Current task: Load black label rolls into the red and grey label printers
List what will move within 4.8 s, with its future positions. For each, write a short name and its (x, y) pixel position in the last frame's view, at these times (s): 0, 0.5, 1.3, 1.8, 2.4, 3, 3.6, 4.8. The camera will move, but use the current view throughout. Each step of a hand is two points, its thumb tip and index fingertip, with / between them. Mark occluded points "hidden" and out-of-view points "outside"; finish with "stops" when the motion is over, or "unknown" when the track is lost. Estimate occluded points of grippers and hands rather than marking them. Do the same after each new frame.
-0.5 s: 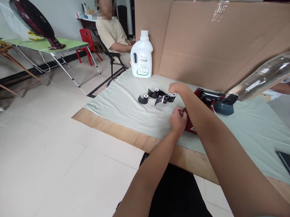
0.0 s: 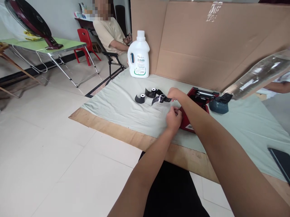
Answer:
red label printer: (196, 108) (196, 108) (196, 108) (196, 108) (199, 113) (199, 116) (196, 117) (193, 116)
black label roll with white core: (169, 98) (193, 105) (200, 109) (195, 112) (200, 115) hidden hidden hidden
left hand: (179, 112)/(179, 110) (178, 107)/(180, 108) (183, 108)/(185, 108) (193, 120)/(195, 113) (196, 118)/(200, 118) (202, 119)/(203, 120) (190, 110)/(192, 111) (190, 112)/(189, 104)
right hand: (168, 97)/(167, 97) (196, 105)/(192, 96) (201, 110)/(196, 105) (196, 113)/(191, 112) (218, 99)/(213, 94) (209, 115)/(211, 105) (210, 114)/(210, 104) (207, 115)/(205, 107)

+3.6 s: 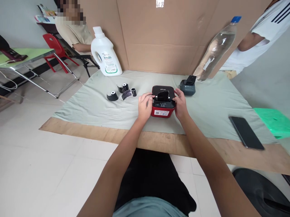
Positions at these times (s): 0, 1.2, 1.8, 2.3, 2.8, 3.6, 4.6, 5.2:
red label printer: (163, 102) (162, 102) (163, 102) (163, 80) stops
grey label printer: (188, 87) (188, 87) (188, 87) (188, 87) (188, 87) (167, 103) (163, 111) (163, 110)
left hand: (151, 97)/(156, 98) (155, 98)/(156, 91) (151, 96)/(155, 92) (153, 78)/(157, 73) (151, 80)/(151, 79) (154, 103)/(157, 99) (152, 114)/(158, 110) (151, 114)/(156, 113)
right hand: (173, 97)/(175, 88) (172, 98)/(172, 91) (172, 101)/(171, 97) (163, 89)/(168, 76) (170, 87)/(179, 77) (161, 108)/(173, 100) (155, 117)/(171, 110) (155, 116)/(171, 110)

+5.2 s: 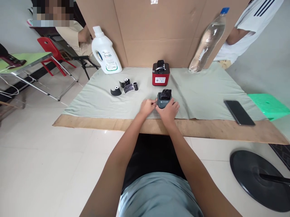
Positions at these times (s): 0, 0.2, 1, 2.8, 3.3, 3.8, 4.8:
slim black label roll: hidden hidden hidden (165, 97) (163, 96) (163, 91) (152, 91)
left hand: (154, 104)/(158, 104) (154, 105)/(157, 104) (153, 104)/(157, 100) (158, 103)/(165, 100) (158, 103)/(165, 101) (152, 96)/(153, 92) (151, 94)/(149, 90)
right hand: (157, 106)/(171, 99) (157, 106)/(171, 99) (158, 107)/(171, 99) (170, 88)/(167, 87) (167, 98)/(166, 98) (167, 95)/(165, 92) (155, 92)/(151, 89)

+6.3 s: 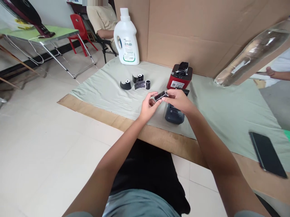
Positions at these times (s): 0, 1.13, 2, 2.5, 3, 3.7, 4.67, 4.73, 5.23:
black label roll: (126, 84) (126, 84) (130, 88) (183, 97) (177, 101) (177, 105) (178, 109) (178, 109) hidden
slim black label roll: (161, 96) (151, 77) stops
left hand: (163, 100)/(159, 94) (159, 102)/(159, 100) unknown
right hand: (162, 99)/(163, 99) (149, 79)/(152, 78) (134, 88)/(131, 85) (188, 97)/(192, 93) (180, 103)/(179, 102) (177, 105)/(178, 102) (190, 98)/(188, 93) (189, 99)/(186, 96) (183, 106)/(184, 100)

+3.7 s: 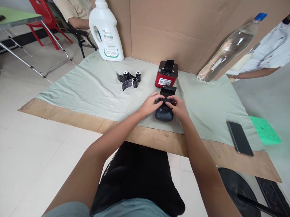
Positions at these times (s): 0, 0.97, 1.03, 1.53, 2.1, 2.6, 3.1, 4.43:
grey label printer: (165, 108) (166, 107) (166, 109) (165, 110) (165, 109) (165, 109) (165, 109) (190, 85)
left hand: (162, 101)/(165, 99) (162, 112)/(165, 113) (162, 111)/(165, 112) (166, 106)/(166, 108) (165, 94)/(163, 98) (165, 95)/(163, 97) (161, 103)/(164, 98) (162, 105)/(167, 105)
right hand: (166, 102)/(166, 100) (178, 94)/(175, 90) (177, 96)/(173, 93) (171, 103)/(172, 97) (171, 104)/(171, 96) (171, 104)/(169, 96) (170, 105)/(169, 96) (181, 93)/(200, 82)

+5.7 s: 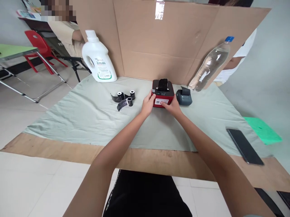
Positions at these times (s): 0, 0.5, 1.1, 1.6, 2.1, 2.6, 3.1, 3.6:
red label printer: (163, 93) (163, 118) (163, 118) (163, 119) (164, 116) stops
black label roll with white core: hidden hidden hidden hidden (171, 123) (171, 123) (170, 118) (112, 106)
left hand: (155, 95)/(157, 90) (154, 128)/(152, 115) (155, 130)/(153, 116) (150, 123)/(150, 114) (149, 115)/(152, 112) (162, 106)/(161, 110) (159, 112)/(160, 113) (114, 100)/(108, 101)
right hand: (160, 103)/(167, 91) (160, 133)/(169, 117) (159, 132)/(170, 116) (160, 132)/(171, 115) stops

